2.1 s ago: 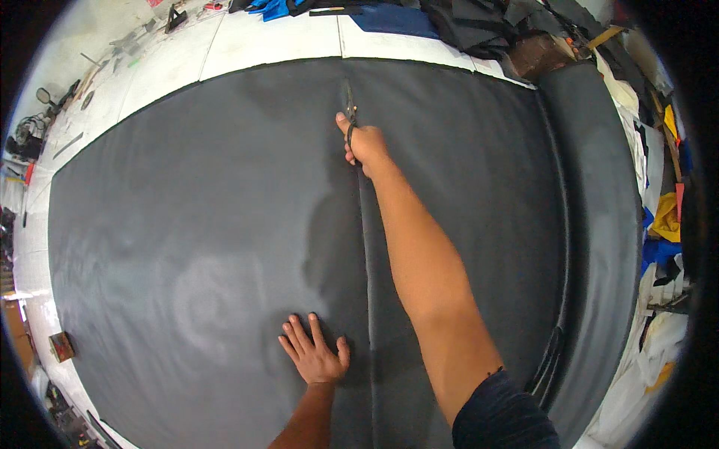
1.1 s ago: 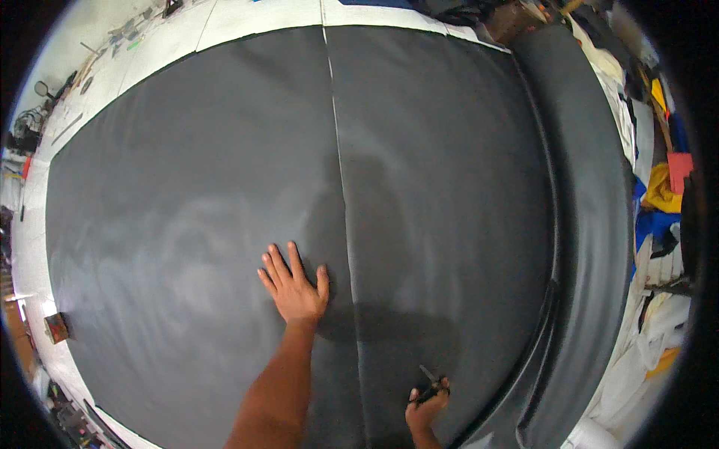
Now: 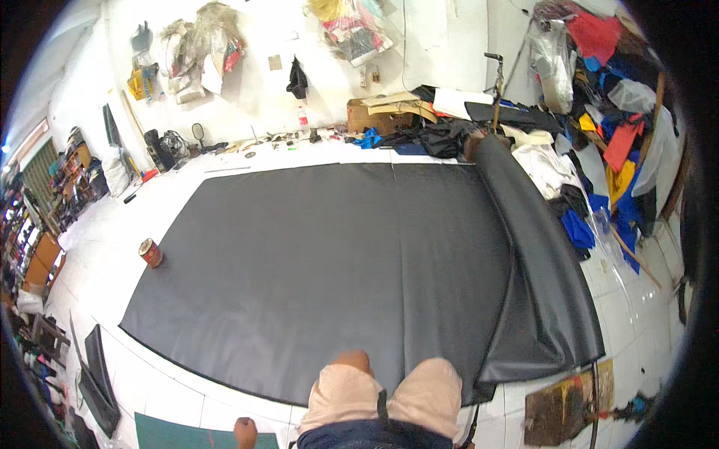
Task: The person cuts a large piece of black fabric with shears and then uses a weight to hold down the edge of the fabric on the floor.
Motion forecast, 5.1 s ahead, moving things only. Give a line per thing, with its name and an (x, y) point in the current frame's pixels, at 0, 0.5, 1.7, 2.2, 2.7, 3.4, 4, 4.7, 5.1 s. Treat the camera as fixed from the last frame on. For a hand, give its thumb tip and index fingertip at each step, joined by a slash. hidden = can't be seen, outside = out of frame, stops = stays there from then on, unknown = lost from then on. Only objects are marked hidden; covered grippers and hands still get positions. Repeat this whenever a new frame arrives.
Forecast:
black-handled shears: (472, 430) (471, 447) outside stops
black fabric sheet on a roll: (477, 264) (477, 264) (505, 213) (482, 140) (429, 135) (332, 116) (204, 144) (155, 139) (135, 151)
left hand: (251, 419)/(249, 419) (318, 361)/(314, 352) (418, 391)/(400, 380) (480, 255)/(477, 233) (168, 384)/(170, 391) (84, 375)/(89, 382) (55, 246)/(56, 249) (87, 218)/(89, 221) (129, 163)/(131, 165)
right hand: (454, 444)/(459, 442) outside (553, 320)/(547, 336) (496, 197)/(488, 230) (471, 222)/(484, 232) (313, 194)/(338, 205) (167, 187)/(174, 202) (112, 193)/(108, 206) (90, 202)/(85, 212)

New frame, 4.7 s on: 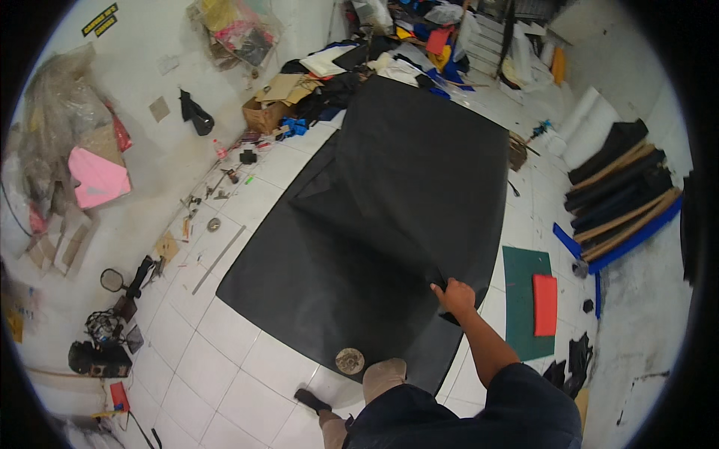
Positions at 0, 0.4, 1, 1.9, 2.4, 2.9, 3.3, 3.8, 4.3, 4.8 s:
black fabric sheet on a roll: (410, 191) (397, 233) (396, 274) (394, 283) (394, 286) (377, 284) (359, 287) (374, 291) (371, 302) (389, 299)
rusty red can weight: (349, 360) (349, 360) (349, 360) (349, 360) (349, 360) (349, 360) (349, 360) (349, 360) (328, 388) (329, 389)
left hand: outside (180, 390)/(181, 388) (269, 375)/(265, 365) (353, 329)/(366, 315) (357, 332)/(365, 323) (318, 329)/(322, 324) (296, 329)/(294, 323) (297, 320)/(298, 325) (290, 325)/(288, 327) (284, 321)/(281, 326)
right hand: (435, 287)/(452, 288) (397, 392)/(417, 394) (397, 420)/(404, 416) (415, 381)/(418, 374) (417, 386)/(420, 381) (416, 386)/(420, 378) (413, 382)/(419, 378) (349, 361)/(356, 356) (326, 392)/(332, 384) (380, 370)/(384, 373)

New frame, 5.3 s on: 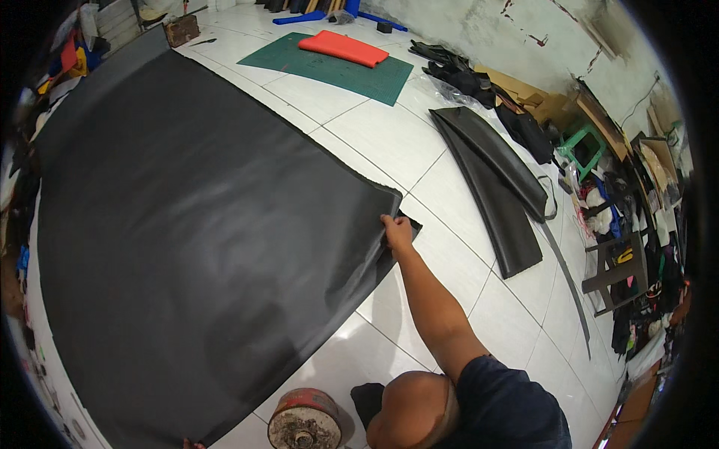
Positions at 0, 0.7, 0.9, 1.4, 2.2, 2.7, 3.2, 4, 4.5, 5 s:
black fabric sheet on a roll: (197, 208) (196, 209) (200, 210) (209, 219) (196, 226) (209, 275) (168, 301) (151, 316) (124, 328) (116, 304)
left hand: (185, 437)/(191, 447) (196, 445)/(201, 448) (195, 443)/(200, 445) (198, 443)/(202, 448) (193, 448)/outside (201, 447)/outside (204, 440)/(209, 448) (205, 437)/(213, 444) outside (189, 439)/(175, 442)
right hand: (381, 216)/(394, 219) (408, 224)/(417, 225) (412, 224)/(419, 226) (415, 226)/(422, 223) (410, 224)/(414, 229) (347, 293)/(342, 278) (326, 345)/(313, 328) (326, 335)/(313, 318) (330, 331)/(315, 316) (330, 332)/(318, 315)

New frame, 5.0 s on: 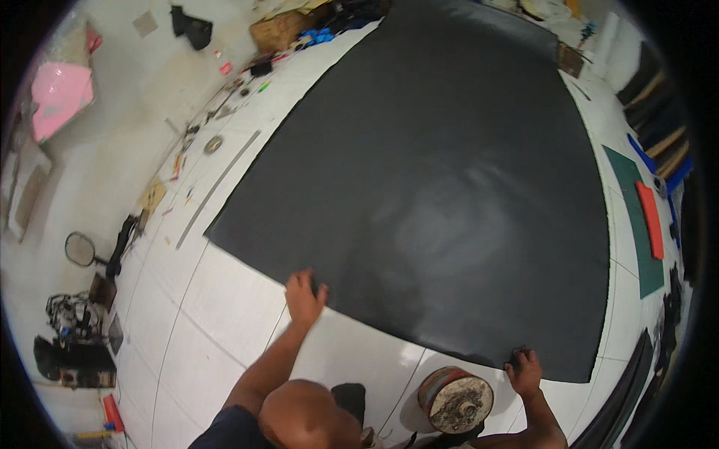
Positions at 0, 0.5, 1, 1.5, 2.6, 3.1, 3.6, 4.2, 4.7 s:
black fabric sheet on a roll: (444, 174) (498, 179) (536, 202) (447, 173) stops
rusty red can weight: (456, 401) (456, 401) (456, 401) (456, 401) (490, 332) stops
left hand: (326, 288)/(311, 273) (358, 328)/(353, 283) (342, 321)/(347, 282) (352, 331)/(349, 280) (367, 331)/(368, 286) (365, 323)/(357, 289) (351, 432)/(356, 412) (352, 372)/(350, 355) outside/(381, 445)
right hand: (508, 368)/(518, 352) (529, 344)/(540, 334) (582, 367)/(586, 371) (516, 354)/(519, 339) (495, 333)/(508, 328) (518, 362)/(521, 365) (445, 444)/(453, 435) (486, 408)/(489, 413) unknown

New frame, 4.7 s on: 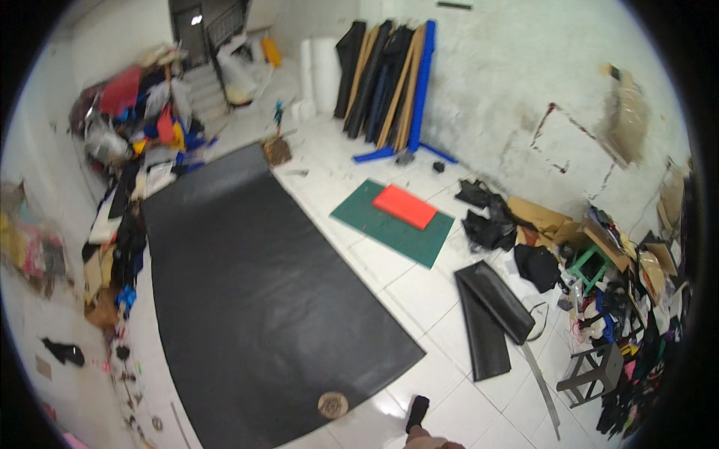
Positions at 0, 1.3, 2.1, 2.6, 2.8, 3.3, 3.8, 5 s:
black fabric sheet on a roll: (264, 297) (264, 297) (264, 297) (264, 297) (264, 297) (264, 297) (264, 297) (235, 227)
left hand: outside (359, 224)/(355, 228) (376, 154)/(374, 160) (343, 150)/(341, 157) (312, 161)/(309, 167) (302, 175)/(303, 181) (301, 172)/(302, 176) (302, 188)/(298, 194)
right hand: outside/(438, 448) (489, 311)/(487, 318) (407, 129)/(408, 133) (405, 210)/(408, 219) (403, 176)/(406, 183) (367, 138)/(369, 141) (311, 133)/(308, 137) (257, 174)/(260, 177)

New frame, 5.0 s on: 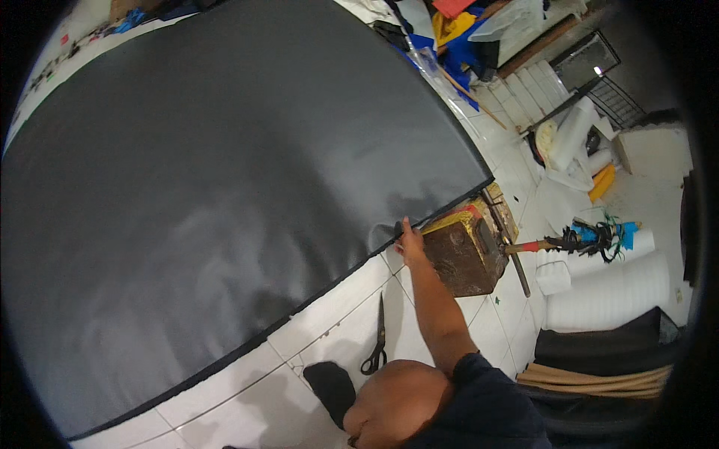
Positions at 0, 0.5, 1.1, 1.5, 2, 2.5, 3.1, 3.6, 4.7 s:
black fabric sheet on a roll: (213, 180) (207, 179) (173, 234) (166, 251) (155, 248) (123, 254) (94, 253) (131, 260) (114, 201)
left hand: outside outside/(160, 423) (126, 421)/(121, 413) (137, 410)/(133, 411) (135, 408)/(129, 412) (139, 402)/(131, 408) (131, 397)/(132, 406) (130, 404)/(136, 402) (129, 401)/(130, 399)
right hand: (403, 218)/(399, 228) (345, 218)/(347, 235) (371, 234)/(376, 232) (354, 252)/(364, 244) (355, 241)/(367, 234) (355, 226)/(364, 208) (368, 230)/(376, 226) (363, 251)/(365, 252) (368, 252)/(370, 256)

